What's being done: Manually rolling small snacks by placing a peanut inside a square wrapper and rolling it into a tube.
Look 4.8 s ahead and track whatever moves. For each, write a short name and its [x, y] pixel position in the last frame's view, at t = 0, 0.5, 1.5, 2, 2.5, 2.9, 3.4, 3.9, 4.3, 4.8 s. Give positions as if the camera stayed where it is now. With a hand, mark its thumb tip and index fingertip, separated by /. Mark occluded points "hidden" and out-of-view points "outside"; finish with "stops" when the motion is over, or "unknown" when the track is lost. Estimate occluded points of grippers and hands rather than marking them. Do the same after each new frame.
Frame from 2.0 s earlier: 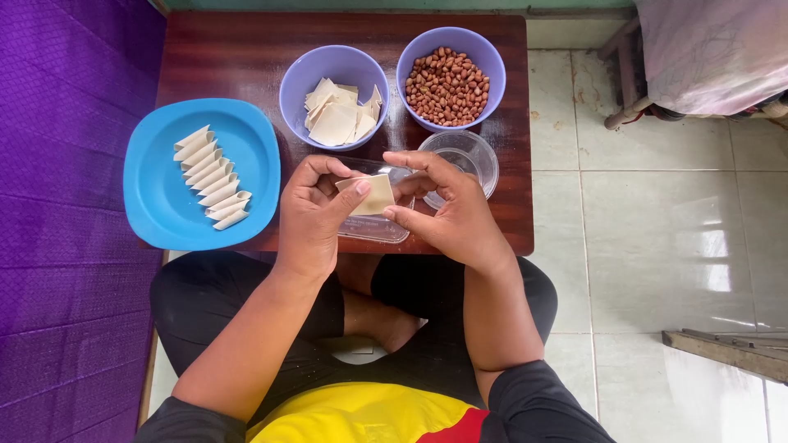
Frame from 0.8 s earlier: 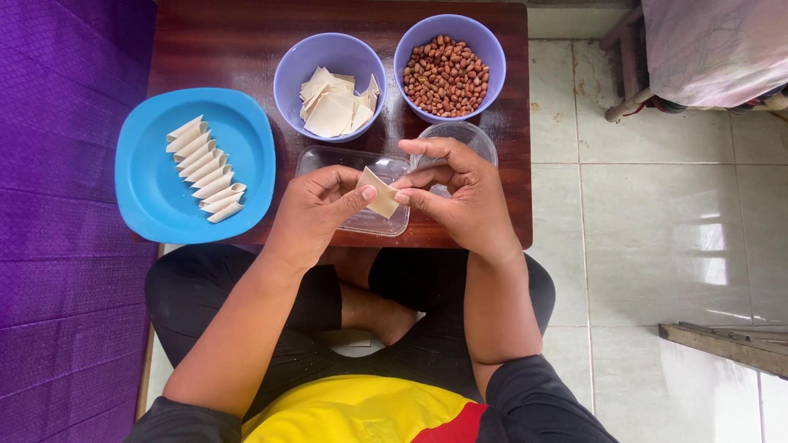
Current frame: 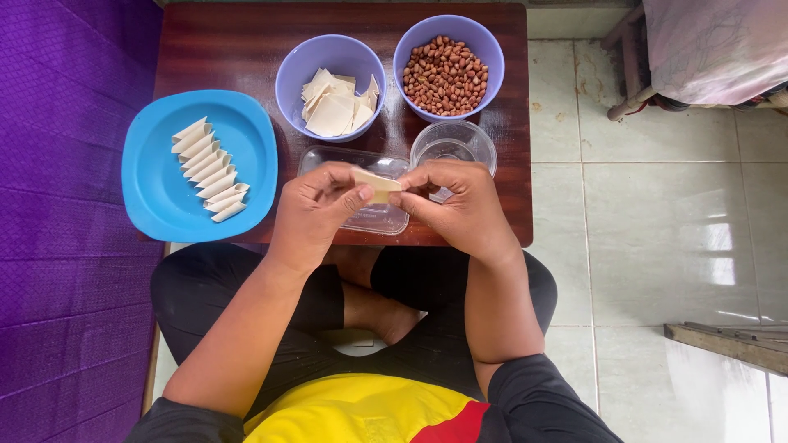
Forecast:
square pastry wrapper: [377, 186] [364, 183] [353, 181] [351, 182] [357, 181] [357, 179] [355, 175] [357, 173] [356, 179] [355, 180]
left hand: [378, 189]/[374, 180] [364, 197]/[354, 173] [336, 196]/[339, 188] [327, 199]/[345, 191] [328, 210]/[346, 198] [335, 212]/[347, 197] [340, 218]/[347, 189] [344, 218]/[347, 182] [347, 222]/[348, 187] [349, 224]/[349, 188]
right hand: [393, 199]/[392, 192] [392, 191]/[388, 185] [373, 201]/[362, 182] [373, 202]/[360, 186] [370, 216]/[361, 203] [371, 217]/[364, 204] [361, 212]/[360, 183] [360, 216]/[363, 184] [363, 222]/[357, 173] [359, 216]/[358, 185]

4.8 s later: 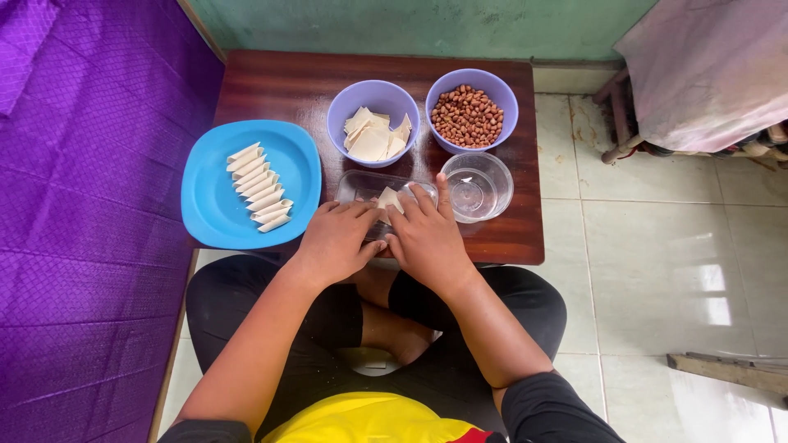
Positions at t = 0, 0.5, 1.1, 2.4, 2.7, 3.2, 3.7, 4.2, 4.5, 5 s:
square pastry wrapper: [388, 203] [390, 213] [392, 219] [387, 215] stops
left hand: [381, 242]/[381, 211] [384, 245]/[383, 214] [381, 249]/[382, 220] [384, 244]/[378, 219] [383, 243]/[376, 222] [382, 243]/[381, 208] [382, 241]/[380, 212] [385, 242]/[375, 230] [384, 240]/[378, 229] [384, 244]/[383, 225]
right hand: [390, 236]/[391, 207] [387, 240]/[386, 205] [385, 240]/[397, 205] [382, 234]/[397, 206] [382, 233]/[393, 216] [381, 232]/[391, 207] [381, 231]/[393, 220] [382, 234]/[394, 226] [382, 234]/[394, 221] [381, 236]/[394, 230]

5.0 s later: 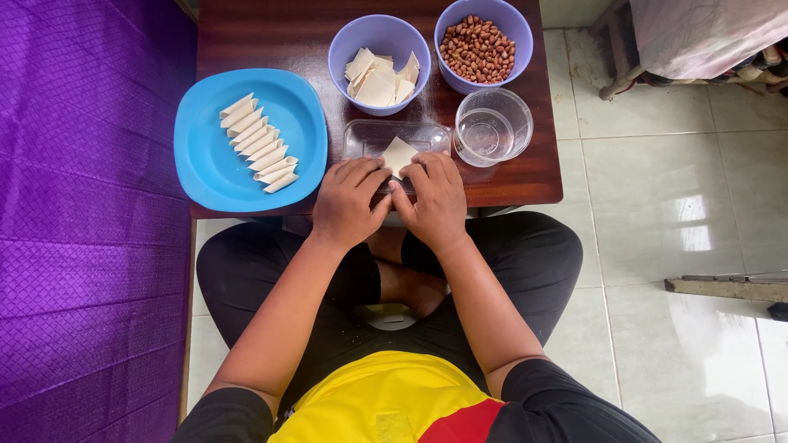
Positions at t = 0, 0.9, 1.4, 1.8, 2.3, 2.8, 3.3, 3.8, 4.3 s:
square pastry wrapper: [398, 156] [405, 149] [410, 144] stops
left hand: [394, 191]/[392, 171] [452, 117]/[457, 106] [465, 63]/[460, 68] [469, 72]/[458, 72] [467, 80]/[458, 76] [474, 67]/[469, 55] [495, 65]/[483, 62] [497, 61]/[496, 61] [499, 61]/[500, 59]
right hand: [391, 182]/[405, 175] [522, 99]/[519, 82] [503, 84]/[494, 69] [495, 76]/[489, 74] [496, 75]/[489, 76] [500, 70]/[488, 62] [510, 68]/[505, 59] [507, 60]/[509, 48] [506, 57]/[511, 53]

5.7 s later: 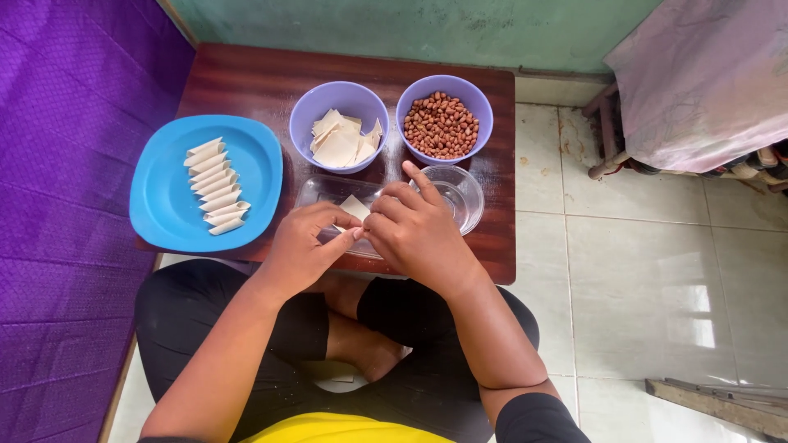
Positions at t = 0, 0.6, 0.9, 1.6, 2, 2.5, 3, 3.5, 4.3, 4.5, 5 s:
left hand: [358, 231]/[360, 226] [345, 248]/[344, 220] [350, 246]/[346, 221] [355, 243]/[351, 220] [354, 243]/[350, 219] [356, 245]/[350, 221] [356, 246]/[355, 227] [358, 239]/[355, 222] [360, 234]/[362, 227] [361, 236]/[361, 227] [368, 243]/[359, 230]

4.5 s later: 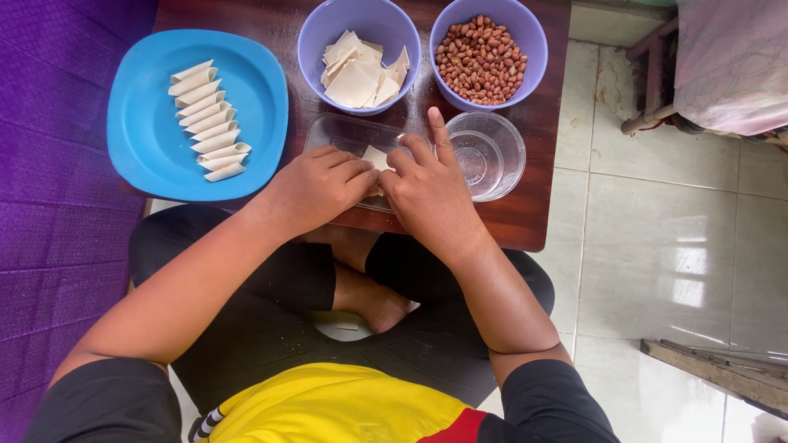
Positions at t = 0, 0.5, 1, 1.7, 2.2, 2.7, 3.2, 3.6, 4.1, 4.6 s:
square pastry wrapper: [377, 165] [378, 165] [377, 160] [379, 161] [384, 199] [386, 214] [385, 216] [385, 213] stops
reddish-brown peanut: hidden [386, 186] [401, 178] [413, 168] [409, 184] [399, 190] [393, 192] [395, 189] hidden hidden
left hand: [370, 185]/[371, 174] [378, 192]/[368, 177] [367, 176]/[382, 174] [371, 165]/[371, 161] [387, 184]/[386, 161] [395, 197]/[390, 162] [393, 196]/[390, 164] [390, 201]/[391, 176] [382, 199]/[383, 174] [386, 200]/[382, 168]
right hand: [385, 178]/[392, 176] [394, 179]/[403, 176] [403, 177]/[414, 171] [412, 174]/[422, 166] [407, 186]/[417, 177] [402, 194]/[412, 186] [400, 193]/[406, 188] [402, 194]/[403, 184] [395, 192]/[398, 197] [393, 193]/[396, 196]

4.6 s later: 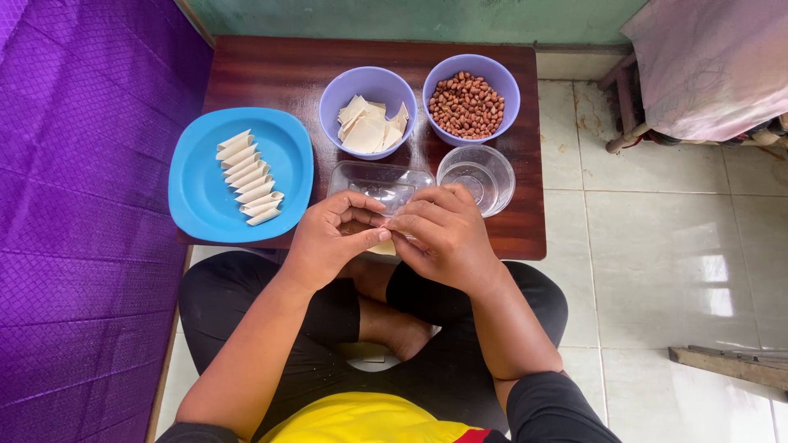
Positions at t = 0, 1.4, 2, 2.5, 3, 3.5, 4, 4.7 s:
square pastry wrapper: [383, 241] [387, 234] [384, 227] stops
left hand: [387, 235]/[381, 208] [389, 234]/[388, 212] [382, 229]/[373, 209] [383, 229]/[373, 212] [382, 226]/[379, 220] [380, 229]/[383, 228] [378, 233]/[380, 224] [385, 231]/[378, 210]
right hand: [390, 227]/[392, 228] [394, 227]/[392, 229] [390, 225]/[391, 212] [390, 222]/[389, 212] [387, 226]/[390, 219] [382, 228]/[391, 221] [383, 230]/[394, 221] [384, 234]/[400, 225]

